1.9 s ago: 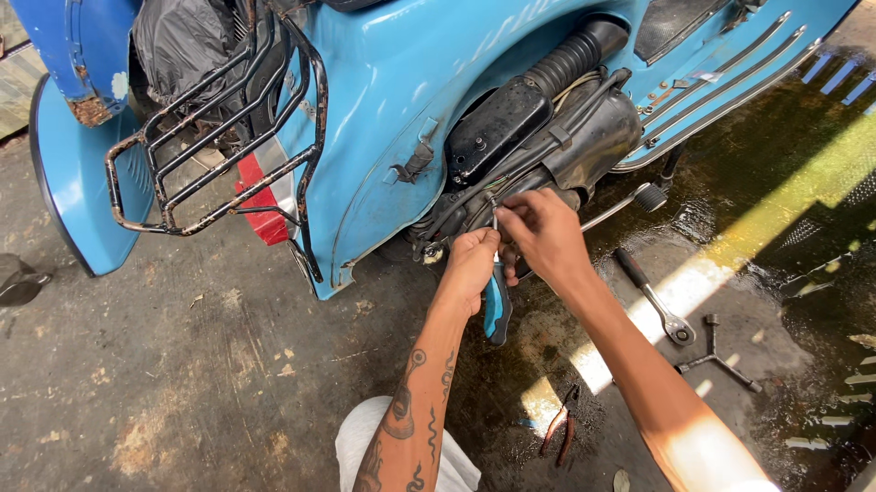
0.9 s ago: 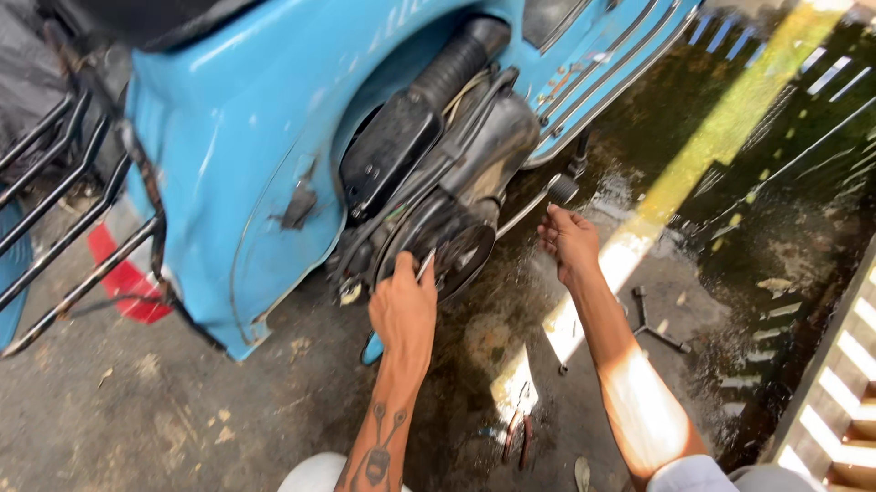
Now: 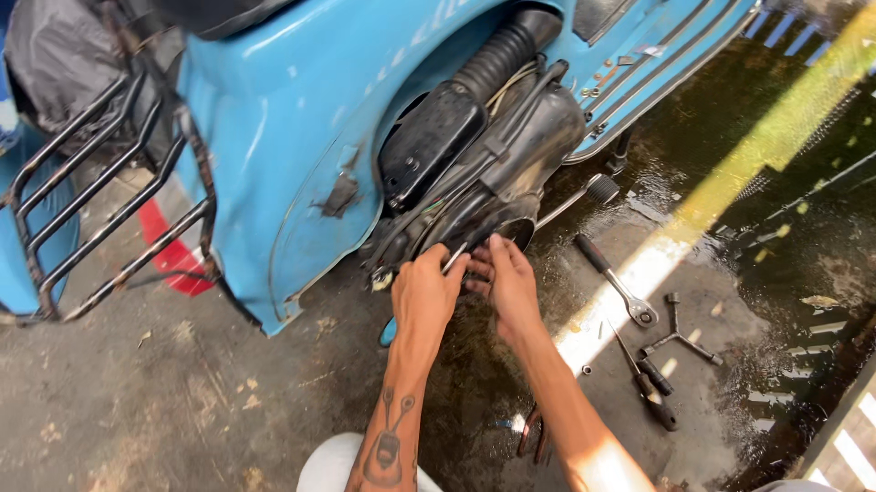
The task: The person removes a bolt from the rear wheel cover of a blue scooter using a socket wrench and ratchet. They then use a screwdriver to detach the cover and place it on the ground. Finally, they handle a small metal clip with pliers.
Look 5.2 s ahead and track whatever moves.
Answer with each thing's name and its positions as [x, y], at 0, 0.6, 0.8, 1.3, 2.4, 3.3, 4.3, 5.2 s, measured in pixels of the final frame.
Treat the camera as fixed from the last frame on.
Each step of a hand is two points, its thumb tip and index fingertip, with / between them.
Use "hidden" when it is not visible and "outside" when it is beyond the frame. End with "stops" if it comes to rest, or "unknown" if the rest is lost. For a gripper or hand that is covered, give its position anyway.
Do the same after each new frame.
blue-handled screwdriver: [404, 313] [277, 421] [308, 488] outside [452, 396] [507, 383] [561, 394] [558, 394]
black ring-shaped fan cover: [493, 235] [493, 355] [430, 395] [352, 409] [335, 391] stops
left hand: [464, 254]/[449, 271] [332, 361]/[329, 392] [329, 411]/[346, 424] [314, 463]/[311, 487] [440, 366]/[442, 366] [452, 270]/[434, 275] [449, 271]/[433, 263] [451, 277]/[445, 276]
right hand: [495, 238]/[481, 242] [505, 355]/[497, 353] [425, 401]/[426, 407] [349, 434]/[343, 424] [452, 402]/[455, 387] [511, 375]/[501, 372] [556, 392]/[570, 403] [550, 398]/[572, 402]

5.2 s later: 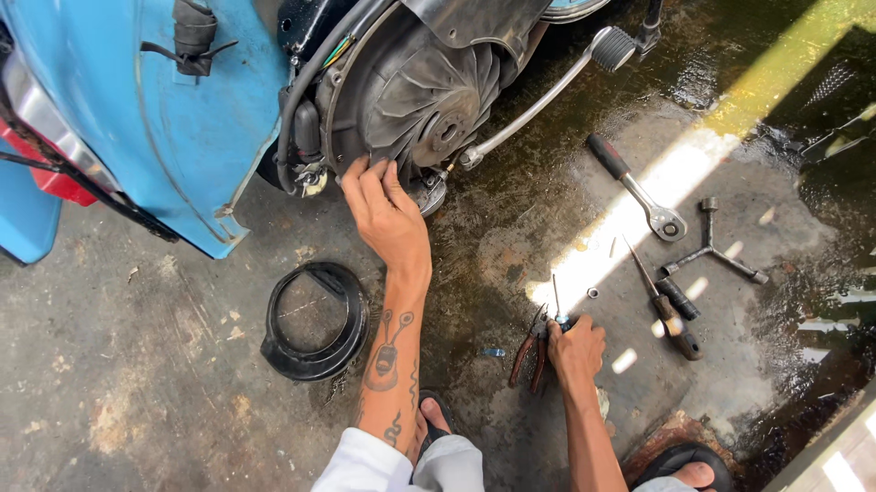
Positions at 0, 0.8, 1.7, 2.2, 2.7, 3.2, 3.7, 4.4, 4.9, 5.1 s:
blue-handled screwdriver: [561, 321] [564, 323] [580, 327] [582, 340] stops
left hand: [392, 167]/[387, 166] [390, 166]/[388, 168] [545, 362]/[533, 361] [480, 341]/[475, 342] [460, 373]/[451, 386] [480, 386]/[482, 342] [438, 319]/[467, 318] [470, 400]/[457, 413] stops
right hand: [550, 325]/[576, 329] [559, 327]/[577, 328] [572, 330]/[593, 335] [485, 338]/[480, 340] [455, 389]/[468, 389] [488, 318]/[450, 326] [516, 306]/[503, 307] [467, 379]/[484, 411] [468, 379]/[482, 410] [479, 391]/[467, 384]

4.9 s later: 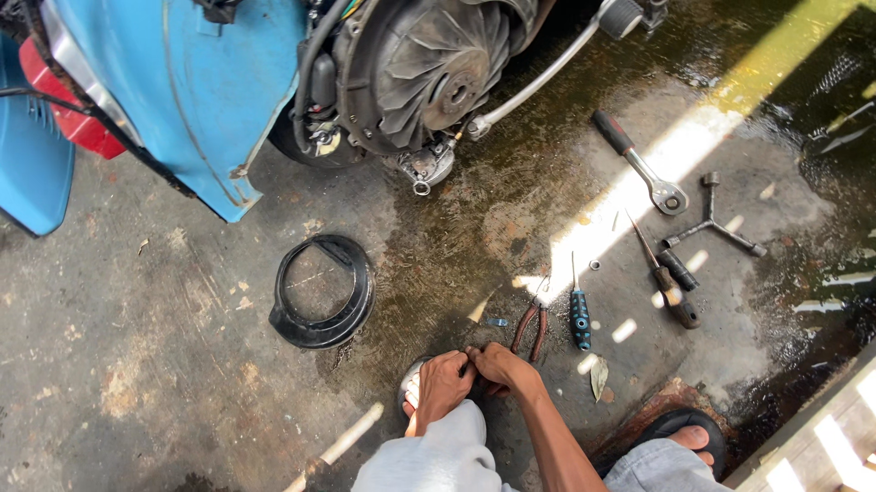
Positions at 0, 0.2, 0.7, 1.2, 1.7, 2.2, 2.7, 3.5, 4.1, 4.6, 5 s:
right hand: [468, 344]/[480, 374] [478, 357]/[467, 352] [507, 385]/[471, 347] [510, 389]/[467, 346] [505, 385]/[467, 347] [483, 363]/[469, 350] [472, 350]/[468, 363] [492, 372]/[470, 348] [482, 363]/[468, 350] [493, 373]/[471, 348] [487, 366]/[470, 349]

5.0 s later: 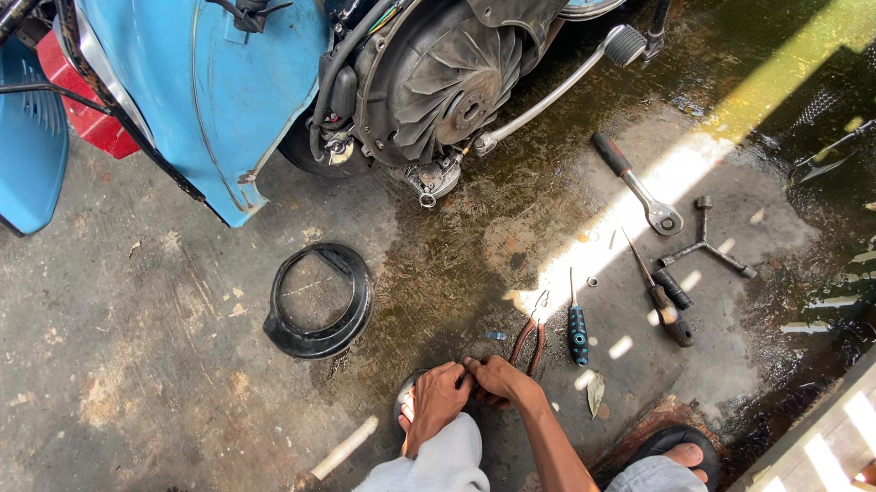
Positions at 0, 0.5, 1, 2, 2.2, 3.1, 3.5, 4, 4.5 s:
black ring-shaped fan cover: [319, 301] [319, 301] [319, 301] [294, 273] [285, 249] [296, 236] stops
small metal nut: [593, 282] [593, 282] [593, 282] [593, 282] [593, 282] [593, 282] [593, 282] [593, 282] [547, 276]
left hand: [468, 375]/[455, 387] [469, 375]/[455, 388] [377, 332]/[355, 321] [330, 316]/[318, 293] [316, 290]/[304, 266] [336, 264]/[326, 251] [490, 309]/[484, 274] [559, 313]/[559, 301] [536, 278]/[539, 271]
right hand: [484, 378]/[466, 361] [488, 382]/[466, 359] [479, 328]/[486, 342] [333, 292]/[354, 286] [315, 268]/[331, 261] [361, 273]/[362, 273] [535, 262]/[504, 266] [598, 287]/[607, 277] [547, 279]/[554, 270]

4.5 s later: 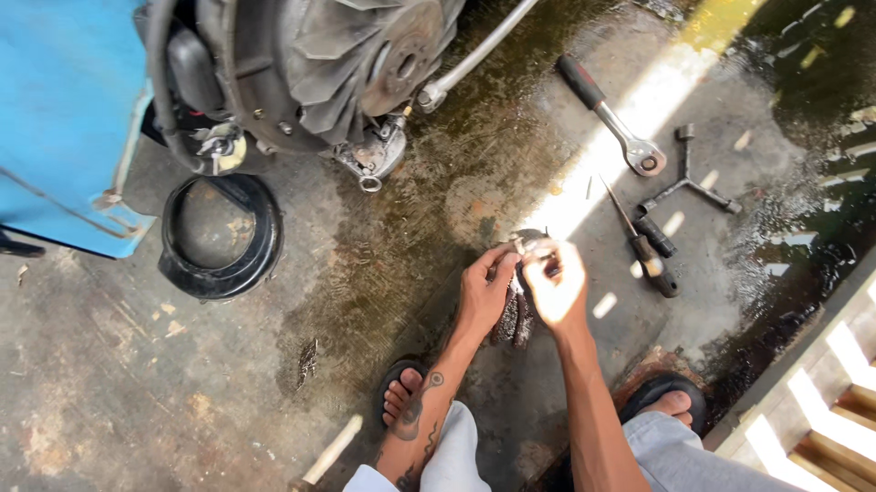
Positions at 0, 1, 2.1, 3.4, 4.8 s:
blue-handled screwdriver: [559, 290] [559, 290] [559, 290] [559, 290] [602, 272]
small metal nut: [523, 247] [481, 275] [476, 267] [477, 273] [512, 294]
left hand: [514, 262]/[516, 252] [469, 268]/[473, 276] [458, 263]/[463, 266] [474, 277]/[473, 270] [512, 297]/[512, 296]
right hand: [525, 260]/[532, 248] [473, 281]/[484, 272] [474, 273]/[468, 257] [486, 275]/[482, 269] [583, 289]/[604, 296]

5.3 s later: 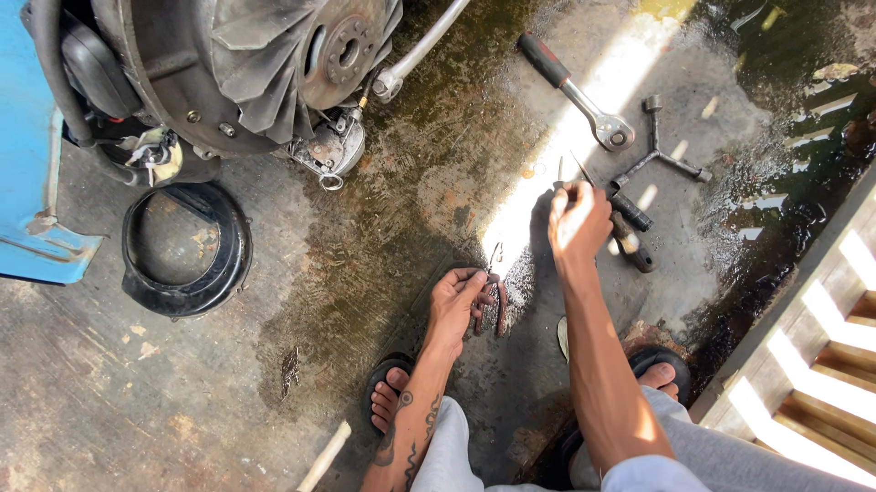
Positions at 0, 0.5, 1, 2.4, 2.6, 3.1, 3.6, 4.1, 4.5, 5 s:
blue-handled screwdriver: [558, 191] [585, 239] stops
small metal nut: [490, 275] [482, 275] [453, 253] [503, 206] [516, 205] [510, 198] [511, 202] [515, 220] [508, 225] [503, 241]
left hand: [482, 273]/[482, 273] [477, 276]/[477, 277] [446, 255]/[449, 246] [495, 210]/[490, 209] [506, 203]/[509, 209] [501, 199]/[498, 205] [505, 200]/[505, 209] [508, 218]/[507, 228] [501, 222]/[500, 230] [491, 243]/[491, 248]
right hand: [561, 193]/[569, 193] [539, 175]/[547, 167] [464, 244]/[469, 238] [505, 214]/[503, 195] [527, 205]/[523, 190] [509, 210]/[511, 190] [511, 208]/[511, 196] [516, 226]/[517, 216] [508, 227]/[513, 223] [498, 248]/[506, 242]

